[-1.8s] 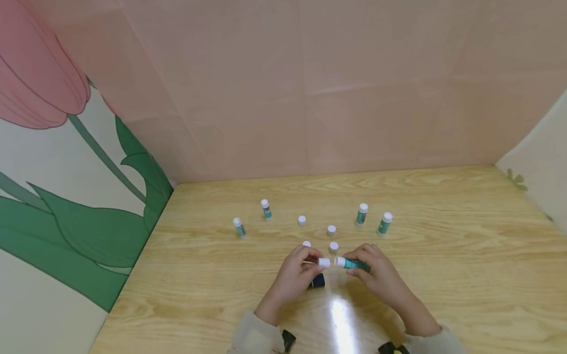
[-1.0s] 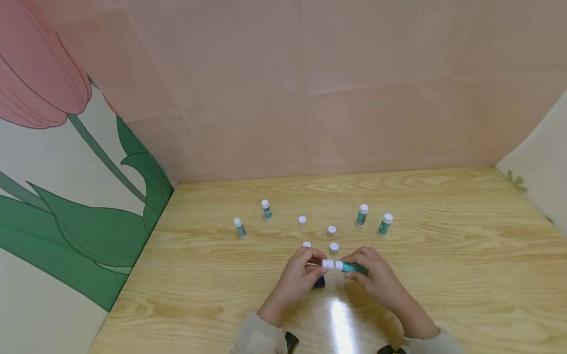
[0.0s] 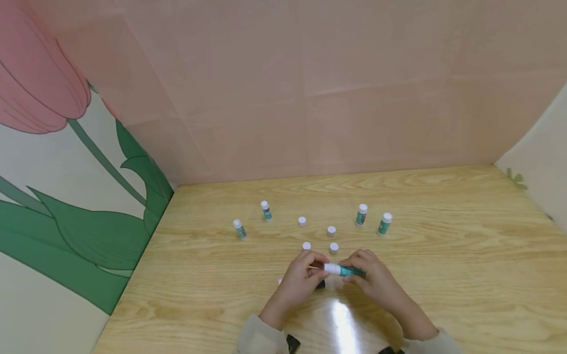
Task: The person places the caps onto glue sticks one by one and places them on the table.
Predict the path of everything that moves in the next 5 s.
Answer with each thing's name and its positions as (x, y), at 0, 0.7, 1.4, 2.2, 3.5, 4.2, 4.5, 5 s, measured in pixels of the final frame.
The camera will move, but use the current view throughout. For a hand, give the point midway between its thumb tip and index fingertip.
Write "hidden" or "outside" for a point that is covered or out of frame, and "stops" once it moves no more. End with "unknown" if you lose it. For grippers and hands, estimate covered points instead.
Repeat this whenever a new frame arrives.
green and white glue stick: (352, 271) (351, 274) (350, 274) (348, 275) (350, 278) (356, 281) stops
white glue stick cap: (330, 267) (330, 270) (332, 271) (331, 272) (333, 274) (340, 278) (340, 280) (342, 282)
left hand: (343, 268) (344, 270) (346, 272) (346, 271) (339, 269) (334, 265) (334, 265) (331, 258)
right hand: (356, 273) (354, 275) (355, 276) (353, 276) (355, 279) (361, 282) (363, 284) (365, 287)

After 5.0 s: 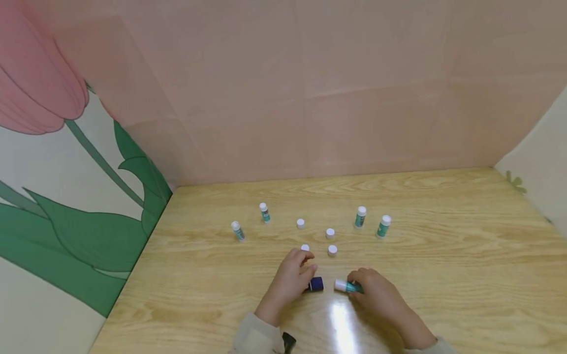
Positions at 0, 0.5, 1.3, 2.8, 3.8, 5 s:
right hand: (363, 290) (363, 292) (363, 292) (369, 281) (384, 257) (397, 246)

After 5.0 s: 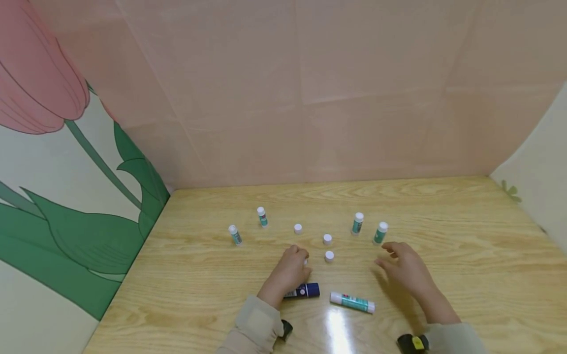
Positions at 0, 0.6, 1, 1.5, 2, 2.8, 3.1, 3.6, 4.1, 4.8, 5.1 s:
green and white glue stick: (380, 234) (380, 234) (380, 234) (380, 234) (380, 233) (378, 236) (376, 240) (372, 245) (366, 250) (358, 257) (354, 259)
right hand: (394, 253) (397, 247) (398, 242) (398, 236) (395, 233) (392, 234) (390, 239) (386, 244) (379, 250) (372, 257) (368, 260)

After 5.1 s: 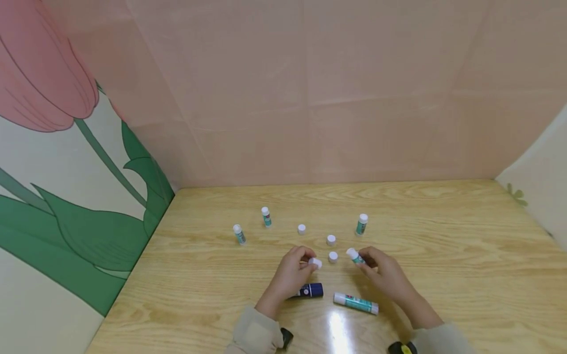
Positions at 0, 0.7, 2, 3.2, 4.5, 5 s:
green and white glue stick: (358, 260) (351, 265) (343, 274) (342, 276) stops
white glue stick cap: (316, 263) (318, 264) (322, 267) (326, 271) (328, 274) (331, 277)
left hand: (331, 261) (333, 261) (337, 265) (341, 270) (343, 273) (341, 276)
right hand: (372, 261) (364, 266) (355, 276) (350, 279) stops

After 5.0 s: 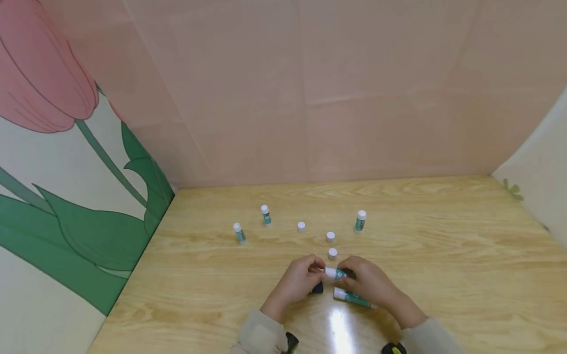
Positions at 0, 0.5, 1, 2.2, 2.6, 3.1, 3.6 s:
left hand: (341, 272) (336, 270) (331, 267) (296, 255) (275, 249) (258, 241) (252, 237)
right hand: (353, 276) (357, 277) (358, 279) (350, 260) (350, 256) (347, 253) (344, 258)

